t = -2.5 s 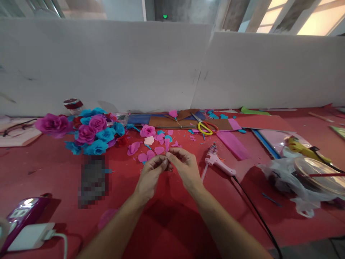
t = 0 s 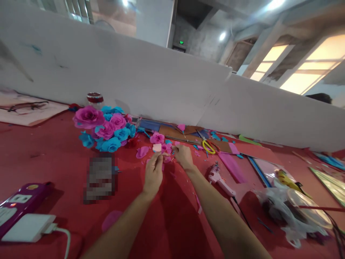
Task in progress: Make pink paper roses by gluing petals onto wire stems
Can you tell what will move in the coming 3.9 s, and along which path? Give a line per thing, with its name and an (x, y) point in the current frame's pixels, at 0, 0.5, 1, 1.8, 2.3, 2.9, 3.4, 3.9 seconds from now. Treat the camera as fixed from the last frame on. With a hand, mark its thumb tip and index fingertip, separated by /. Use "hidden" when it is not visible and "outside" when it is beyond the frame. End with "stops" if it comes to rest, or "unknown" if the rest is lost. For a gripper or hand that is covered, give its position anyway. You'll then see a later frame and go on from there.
pink paper rosebud on wire stem: (141, 144) (135, 143) (136, 147) (159, 157) (165, 162) (176, 158) (171, 155) (173, 157)
pink paper petal: hidden (167, 159) (165, 153) (179, 164) (185, 180) (185, 183) (183, 181) (182, 181)
pink hot glue gun: (219, 180) (219, 180) (219, 180) (219, 180) (219, 180) (218, 177) (227, 182) (206, 194)
left hand: (163, 155)/(168, 157) (141, 153)/(147, 155) (157, 153)/(155, 151) (174, 163)/(176, 161) (184, 175)/(185, 175) (186, 178)/(185, 178) (182, 176)/(181, 178) (182, 177)/(181, 178)
right hand: (174, 150)/(172, 150) (173, 154)/(171, 155) (167, 153)/(168, 153) (182, 161)/(180, 162) (189, 177)/(186, 173) (227, 192)/(223, 181) (224, 189)/(220, 192) (205, 200)/(211, 219)

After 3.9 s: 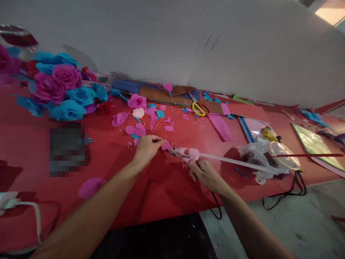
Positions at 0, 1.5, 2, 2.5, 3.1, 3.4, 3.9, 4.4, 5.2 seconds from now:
pink paper rosebud on wire stem: (154, 122) (152, 120) (158, 114) (166, 122) stops
pink paper petal: (165, 145) (163, 139) (173, 120) (174, 121) (174, 120) (175, 120) (175, 121) (168, 124) (170, 124)
pink hot glue gun: (189, 155) (204, 139) stops
left hand: (165, 141)/(165, 142) (157, 139)/(160, 137) (156, 125)/(159, 133) (164, 131)/(165, 140) (164, 131)/(166, 140) (165, 131)/(166, 140) (164, 132)/(167, 137) (162, 130)/(166, 135) (163, 131)/(165, 139)
right hand: (186, 160)/(191, 175) (164, 134)/(160, 134) (181, 117)/(176, 120) (178, 119)/(174, 123) (179, 118)/(176, 122) (179, 118)/(176, 121) (180, 118)/(176, 122) (179, 122)/(177, 114) (168, 124)/(165, 127)

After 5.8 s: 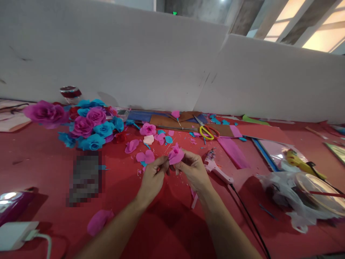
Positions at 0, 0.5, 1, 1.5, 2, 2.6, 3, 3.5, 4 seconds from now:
pink paper rosebud on wire stem: (175, 155) (176, 156) (176, 156) (173, 152) (174, 149) (168, 152) (167, 153) (165, 155) (164, 155)
pink paper petal: (177, 157) (177, 158) (177, 159) (174, 153) (175, 150) (169, 153) (169, 154) (167, 155) (165, 156)
left hand: (170, 162)/(175, 168) (169, 163)/(175, 165) (168, 161)/(170, 171) (167, 160)/(172, 167) (170, 165)/(174, 163) (164, 159)/(164, 158) (165, 160)/(163, 157) (156, 152)/(163, 154) (152, 148)/(158, 146)
right hand: (173, 162)/(172, 160) (174, 163)/(173, 157) (187, 153)/(179, 146) (172, 164)/(170, 156) (170, 158)/(169, 157) (166, 164)/(165, 160) (164, 165)/(164, 165) (164, 166)/(163, 165) (163, 166)/(165, 169)

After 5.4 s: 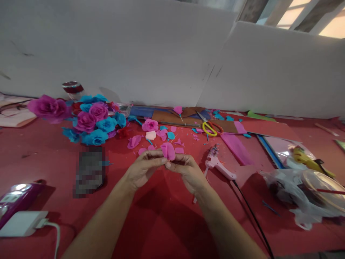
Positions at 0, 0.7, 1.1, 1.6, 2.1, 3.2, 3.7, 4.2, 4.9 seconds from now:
pink paper rosebud on wire stem: (168, 151) (163, 152) (161, 153) (160, 153) (164, 150) (166, 153) (167, 152) (151, 140) (162, 144)
left hand: (167, 161)/(167, 159) (168, 162)/(167, 158) (169, 164)/(167, 161) (167, 162)/(167, 161) (168, 158)/(168, 157) (169, 157)/(173, 155) (168, 155)/(171, 152) (158, 148)/(157, 147) (166, 153)/(168, 151)
right hand: (165, 166)/(165, 163) (164, 166)/(166, 167) (165, 165)/(166, 164) (162, 165)/(161, 162) (164, 161)/(166, 164) (167, 160)/(168, 157) (166, 158)/(165, 161) (162, 162)/(160, 165) (168, 164)/(159, 162)

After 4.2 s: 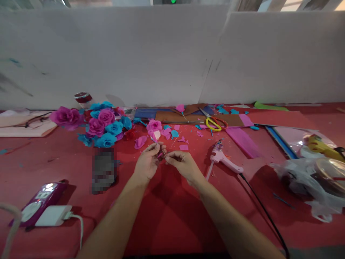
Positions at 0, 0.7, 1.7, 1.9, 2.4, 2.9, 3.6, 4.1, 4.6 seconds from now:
pink paper rosebud on wire stem: (154, 139) (165, 142) (128, 136) (122, 136) (129, 134) (151, 134) (149, 137) (151, 138) (154, 137)
pink paper petal: (140, 142) (140, 142) (140, 142) (140, 142) (140, 142) (166, 151) (167, 150) (170, 152) (171, 151)
left hand: (162, 146)/(161, 145) (169, 150)/(170, 148) unknown
right hand: (166, 159)/(164, 162) (172, 160)/(164, 160) (171, 156)/(169, 160) (173, 155)/(170, 159) (166, 160)/(164, 164) (173, 148)/(170, 146) (176, 149)/(178, 142) (174, 152)/(175, 149) (175, 152)/(173, 145)

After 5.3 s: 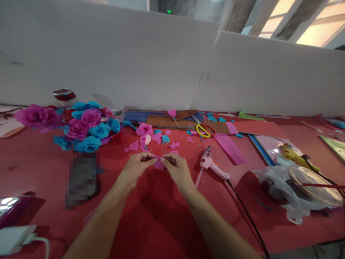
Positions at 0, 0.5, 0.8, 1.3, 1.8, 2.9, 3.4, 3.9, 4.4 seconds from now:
pink paper rosebud on wire stem: (143, 142) (146, 146) (133, 139) (127, 140) (128, 140) (99, 143) (98, 143) (104, 137) (109, 137)
pink paper petal: (159, 163) (159, 158) (156, 153) (148, 148) (149, 152) (127, 145) (126, 145) (130, 145) (137, 152)
yellow and red handled scissors: (202, 128) (202, 128) (202, 128) (201, 127) (227, 128) (160, 183) (161, 181) (162, 179) (163, 180)
left hand: (160, 160)/(159, 159) (159, 157)/(160, 155) (157, 153)/(153, 153) (150, 150)/(148, 150) (151, 152)/(146, 152) (127, 143)/(126, 144) (126, 143)/(124, 145) (133, 145)/(131, 146) (135, 146)/(134, 145)
right hand: (162, 159)/(160, 160) (164, 157)/(162, 156) (170, 148)/(166, 146) (201, 123)/(202, 120) (223, 120)/(224, 117) (159, 175)/(148, 183) (160, 173)/(148, 181) (163, 169)/(149, 182) (165, 169)/(149, 181)

